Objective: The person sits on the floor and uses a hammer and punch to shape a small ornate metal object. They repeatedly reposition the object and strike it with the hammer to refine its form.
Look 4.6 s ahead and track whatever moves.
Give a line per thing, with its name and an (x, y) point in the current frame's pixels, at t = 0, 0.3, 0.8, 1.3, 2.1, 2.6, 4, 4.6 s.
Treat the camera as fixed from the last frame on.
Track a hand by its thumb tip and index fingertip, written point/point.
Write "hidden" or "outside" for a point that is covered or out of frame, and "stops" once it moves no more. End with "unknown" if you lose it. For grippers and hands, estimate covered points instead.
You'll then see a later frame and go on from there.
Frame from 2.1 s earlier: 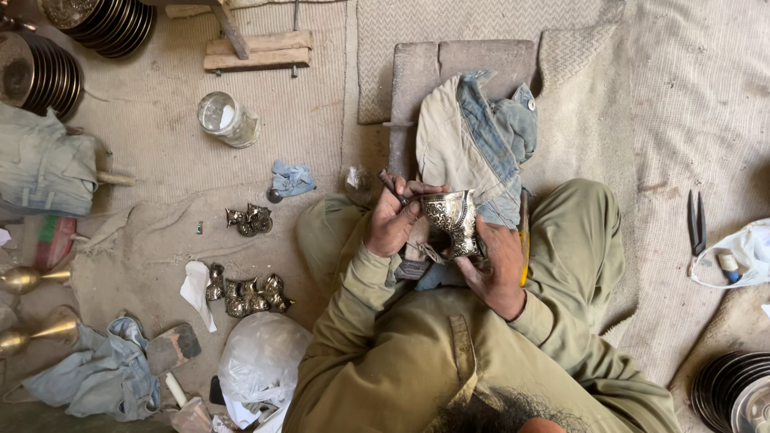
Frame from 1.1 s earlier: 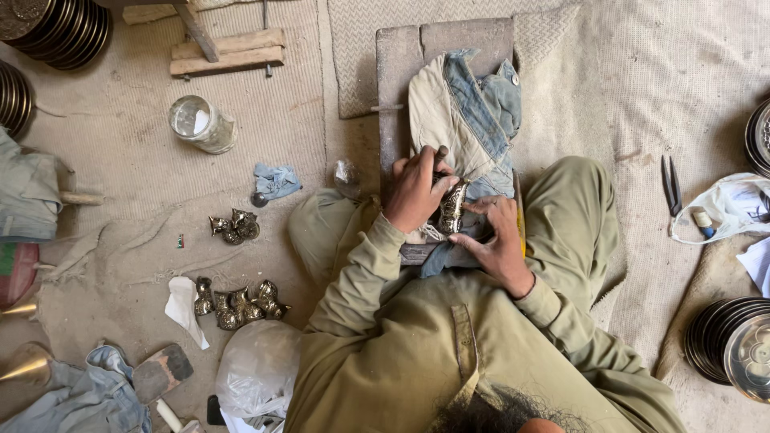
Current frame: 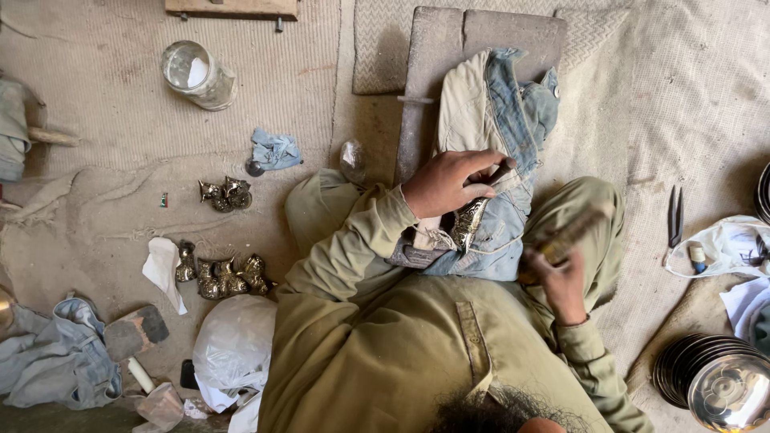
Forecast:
wooden mallet with yellow handle: (563, 241) (615, 214) (599, 194) (574, 197) (572, 200) (568, 203) (565, 194) (592, 193)
left hand: (494, 195)/(509, 156) (494, 201)/(513, 169) (497, 198)/(510, 161) (494, 198)/(510, 167) (495, 202)/(510, 170) (489, 199)/(499, 160) (488, 204)/(500, 166) (488, 209)/(502, 171)
right hand: (527, 246)/(537, 236) (571, 236)/(589, 217) (589, 237)/(610, 193) (596, 236)/(615, 192) (595, 241)/(608, 197) (557, 239)/(581, 213) (600, 228)/(601, 200) (604, 229)/(599, 197)

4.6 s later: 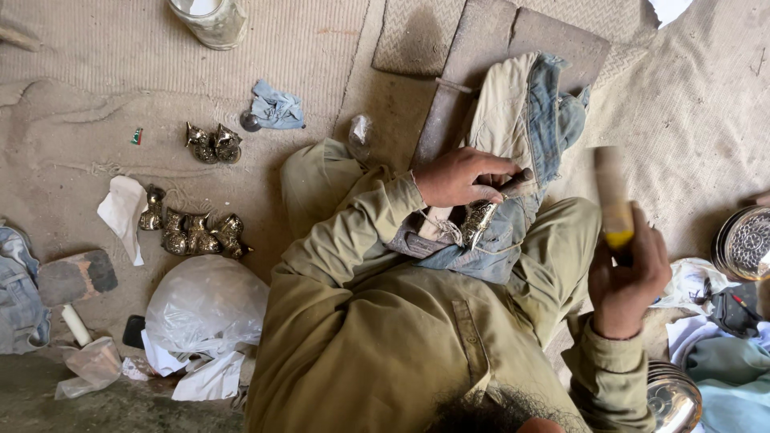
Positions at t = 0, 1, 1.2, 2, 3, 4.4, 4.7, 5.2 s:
small ornate brass vessel: (478, 223) (478, 223) (476, 223) (477, 223) (500, 219) (484, 227) stops
metal punch: (515, 180) (505, 179) (503, 180) (493, 181) (497, 186) (492, 177) (491, 178) (494, 186)
wooden mallet with yellow handle: (614, 204) (616, 210) (591, 191) (555, 201) (512, 225) (566, 204) (588, 180) (594, 184)
left hand: (500, 204)/(520, 169) (497, 203)/(512, 168) (494, 205)/(511, 180) (488, 205)/(490, 188) (486, 195)/(504, 178) (494, 204)/(488, 178) (494, 206)/(495, 179) (493, 213)/(499, 185)
right hand: (614, 240)/(618, 209) (605, 229)/(620, 208) (615, 233)/(626, 200) (608, 239)/(602, 210) (505, 245)/(522, 240) (615, 212)/(593, 182) (621, 214)/(608, 177) (610, 223)/(609, 187)

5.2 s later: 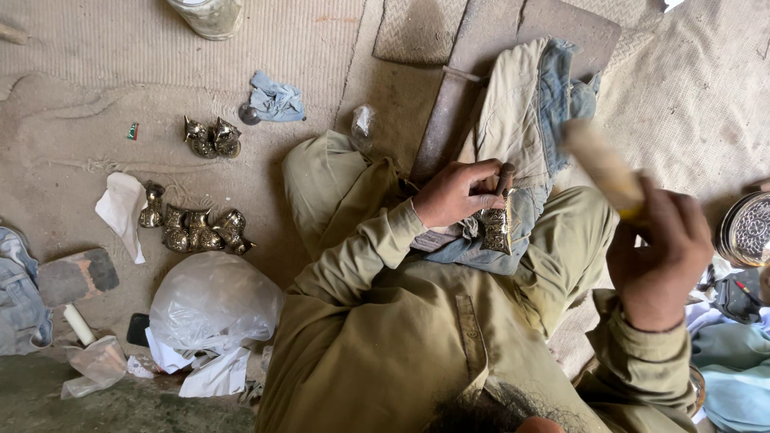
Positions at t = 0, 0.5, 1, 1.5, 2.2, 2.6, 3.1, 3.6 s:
small ornate brass vessel: (496, 225) (497, 223) (496, 222) (497, 222) (500, 227) (511, 247) (492, 292) (400, 309)
metal punch: (505, 178) (502, 179) (494, 186) (488, 193) (491, 168) (505, 184) (446, 264) (347, 276)
wooden mallet with yellow handle: (608, 174) (573, 194) (590, 191) (605, 211) (546, 210) (514, 237) (514, 237) hidden
left hand: (504, 207)/(511, 177) (504, 204)/(502, 183) (499, 210)/(498, 191) (495, 215)/(490, 201) (516, 193)/(504, 163) (519, 210)/(509, 184) (475, 293)/(455, 260) (376, 317)/(362, 275)
right hand: (632, 217)/(633, 180) (634, 213)/(612, 186) (633, 229)/(641, 189) (632, 238)/(642, 199) (564, 249)/(591, 224) (500, 269)/(536, 242) (485, 305)/(490, 318) (483, 279)/(499, 272)

